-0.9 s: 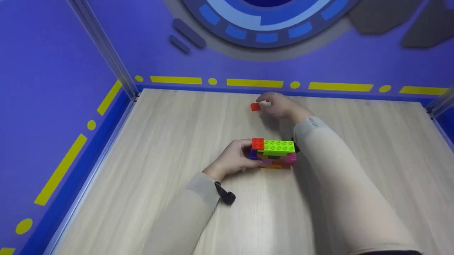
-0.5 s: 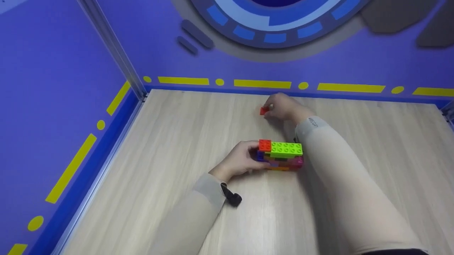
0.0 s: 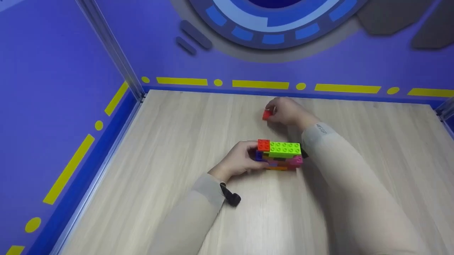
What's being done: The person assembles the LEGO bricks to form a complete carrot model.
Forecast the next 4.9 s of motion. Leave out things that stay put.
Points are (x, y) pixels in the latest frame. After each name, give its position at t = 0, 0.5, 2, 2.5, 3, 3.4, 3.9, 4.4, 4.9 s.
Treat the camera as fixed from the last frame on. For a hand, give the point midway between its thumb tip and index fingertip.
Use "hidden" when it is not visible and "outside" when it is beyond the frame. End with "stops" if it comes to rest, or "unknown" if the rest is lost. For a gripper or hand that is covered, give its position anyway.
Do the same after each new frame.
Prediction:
small red LEGO brick: (267, 115) (292, 124) (307, 144) (305, 149) (302, 148) stops
right hand: (268, 119) (294, 129) (307, 149) (306, 153) (304, 152) (301, 152) (297, 152) stops

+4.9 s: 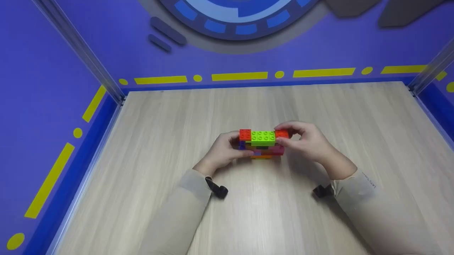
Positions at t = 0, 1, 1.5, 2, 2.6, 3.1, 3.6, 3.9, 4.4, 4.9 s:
small red LEGO brick: (282, 133) (282, 134) (281, 129) (281, 118) (282, 105) (283, 104) (280, 107) (279, 108) (278, 111) (277, 113)
multicolored LEGO carrot model: (262, 145) (263, 144) (263, 143) (263, 137) (265, 128) (267, 125) (266, 127) (265, 127) (264, 129) (264, 131)
left hand: (257, 147) (247, 150) (245, 148) (245, 139) (246, 130) (251, 132) (251, 134) (250, 135) stops
right hand: (277, 138) (283, 147) (284, 147) (285, 139) (288, 129) (290, 127) (289, 132) (288, 133) stops

